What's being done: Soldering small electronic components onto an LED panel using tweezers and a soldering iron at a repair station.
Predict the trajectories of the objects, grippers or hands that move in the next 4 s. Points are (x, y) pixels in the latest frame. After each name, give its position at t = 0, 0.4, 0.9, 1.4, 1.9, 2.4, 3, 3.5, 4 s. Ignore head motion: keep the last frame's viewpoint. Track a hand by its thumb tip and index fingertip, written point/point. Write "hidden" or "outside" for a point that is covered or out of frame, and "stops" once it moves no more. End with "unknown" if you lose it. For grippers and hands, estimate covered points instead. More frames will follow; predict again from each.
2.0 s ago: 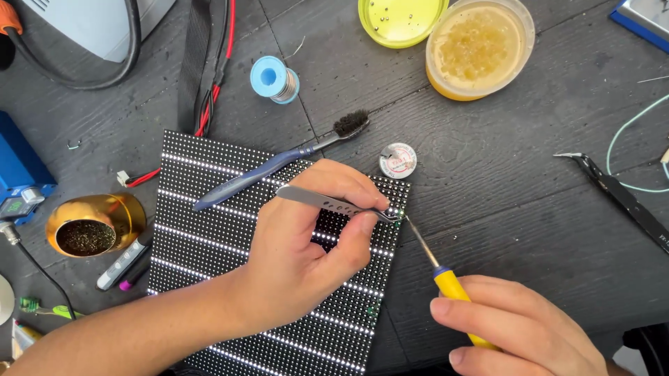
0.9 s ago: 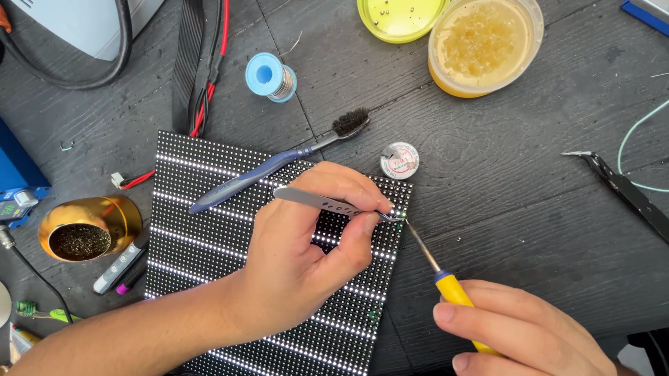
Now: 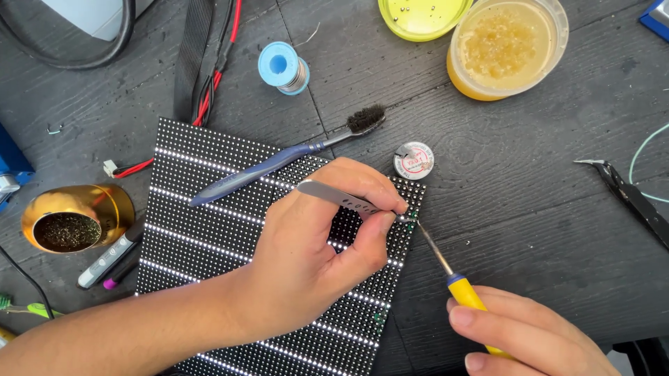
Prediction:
right hand: outside/(460, 316) outside/(462, 319) outside/(462, 319) outside/(461, 319) outside/(461, 323) outside/(464, 328) outside/(461, 324) outside/(462, 321) (460, 365)/(455, 317)

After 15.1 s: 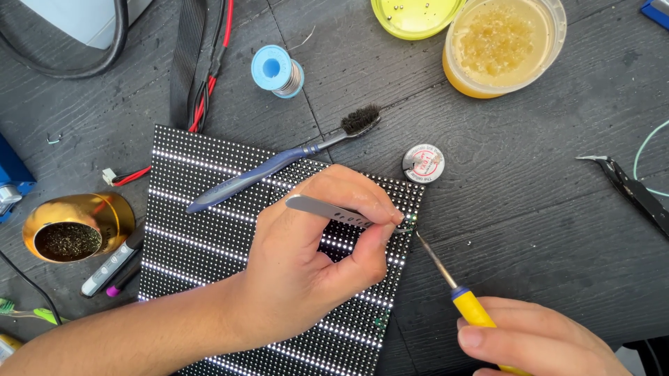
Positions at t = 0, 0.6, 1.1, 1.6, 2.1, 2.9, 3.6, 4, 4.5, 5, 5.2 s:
silver perforated tweezers: (345, 215) (344, 213) (345, 213) (344, 214) (327, 202) (280, 237) (248, 243) stops
yellow and blue soldering iron: (474, 311) (469, 307) (470, 306) (471, 308) (477, 318) outside outside outside outside outside outside
light blue solder wire spool: (277, 72) (277, 72) (277, 72) (277, 72) (277, 72) (277, 72) (277, 72) (287, 114) (355, 281) (382, 374) (382, 319)
left hand: (385, 220)/(384, 212) (387, 221)/(386, 211) (389, 220)/(389, 212) (390, 222)/(389, 213) (372, 227)/(374, 200) (269, 336)/(254, 301) (179, 257)/(161, 203) (312, 144)/(292, 97) (393, 280)/(409, 253) (442, 354)/(432, 342) (419, 301)/(436, 287)
right hand: outside/(468, 333) outside/(465, 333) outside/(462, 335) outside/(466, 332) outside unknown

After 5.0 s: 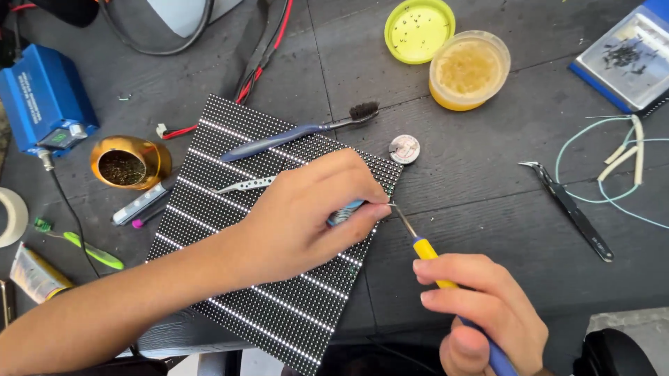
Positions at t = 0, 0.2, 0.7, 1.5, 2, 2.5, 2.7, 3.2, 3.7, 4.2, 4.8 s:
yellow and blue soldering iron: (444, 278) (435, 268) (428, 260) (424, 257) (423, 256) (423, 257) (423, 256) (425, 257) (424, 257) (425, 258) (428, 262)
light blue solder wire spool: (345, 212) (353, 207) (359, 205) stops
left hand: (382, 209)/(379, 209) (377, 200)/(390, 191) (370, 193)/(376, 192) (374, 191)/(376, 188) stops
right hand: (473, 335)/(430, 300) (463, 328)/(420, 295) (436, 319)/(416, 293) (430, 307)/(417, 292) (424, 306)/(415, 291) (426, 307)/(417, 292) (425, 307)/(415, 292) (425, 309)/(415, 292) (423, 308)/(417, 292) (422, 311)/(416, 293) (424, 317)/(417, 295)

